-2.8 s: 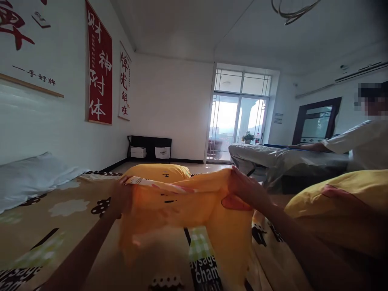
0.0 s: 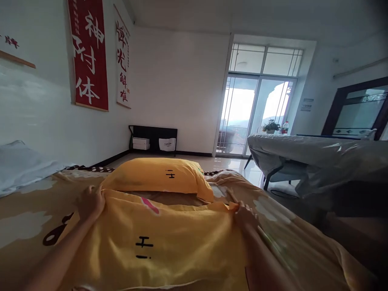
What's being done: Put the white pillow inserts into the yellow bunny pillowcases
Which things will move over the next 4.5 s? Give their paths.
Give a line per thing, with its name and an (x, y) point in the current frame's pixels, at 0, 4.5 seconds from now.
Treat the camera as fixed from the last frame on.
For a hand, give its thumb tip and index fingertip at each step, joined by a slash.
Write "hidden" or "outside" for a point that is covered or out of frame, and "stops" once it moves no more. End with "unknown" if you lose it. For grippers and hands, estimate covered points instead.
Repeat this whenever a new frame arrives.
yellow bunny pillowcase: (165, 247) (163, 273)
left hand: (103, 191)/(102, 189) (110, 249)/(111, 242)
right hand: (239, 213)/(238, 206) (217, 250)/(215, 238)

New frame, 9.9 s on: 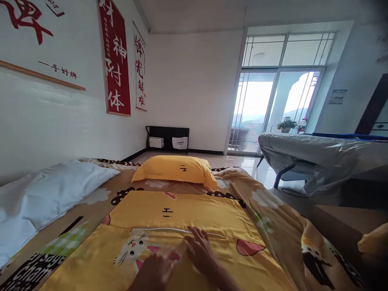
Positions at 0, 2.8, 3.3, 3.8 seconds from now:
yellow bunny pillowcase: (169, 238) (175, 230) (176, 226) (177, 220)
left hand: (173, 259)/(175, 245) (173, 250)/(172, 254) unknown
right hand: (189, 246)/(184, 241) (185, 252)/(178, 236) (178, 220)/(175, 221) (184, 206)/(183, 202)

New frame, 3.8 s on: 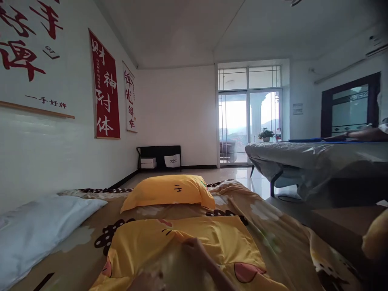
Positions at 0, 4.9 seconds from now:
yellow bunny pillowcase: (176, 255) outside
white pillow insert: (39, 229) (212, 190)
left hand: (165, 287)/(164, 270) (158, 216)/(162, 210)
right hand: (182, 235)/(181, 230) (239, 162)/(228, 164)

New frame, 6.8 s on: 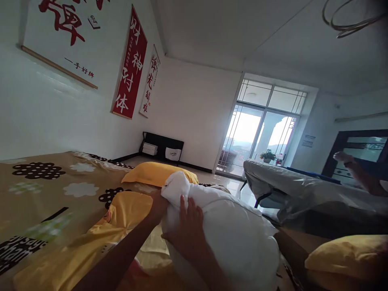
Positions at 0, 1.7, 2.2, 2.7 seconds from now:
yellow bunny pillowcase: (127, 230) (133, 219) (128, 216) (125, 217)
white pillow insert: (218, 236) hidden (208, 236) (207, 240)

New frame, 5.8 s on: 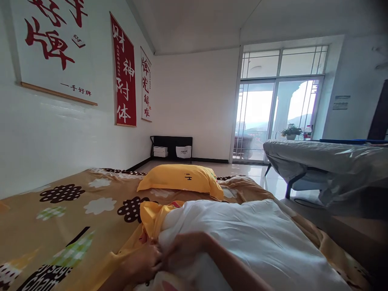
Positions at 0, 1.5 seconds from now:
yellow bunny pillowcase: (149, 230) (162, 214)
white pillow insert: (239, 245) (239, 227)
left hand: (164, 264)/(160, 273) (170, 220)/(172, 217)
right hand: (166, 251)/(164, 248) (175, 225)/(173, 225)

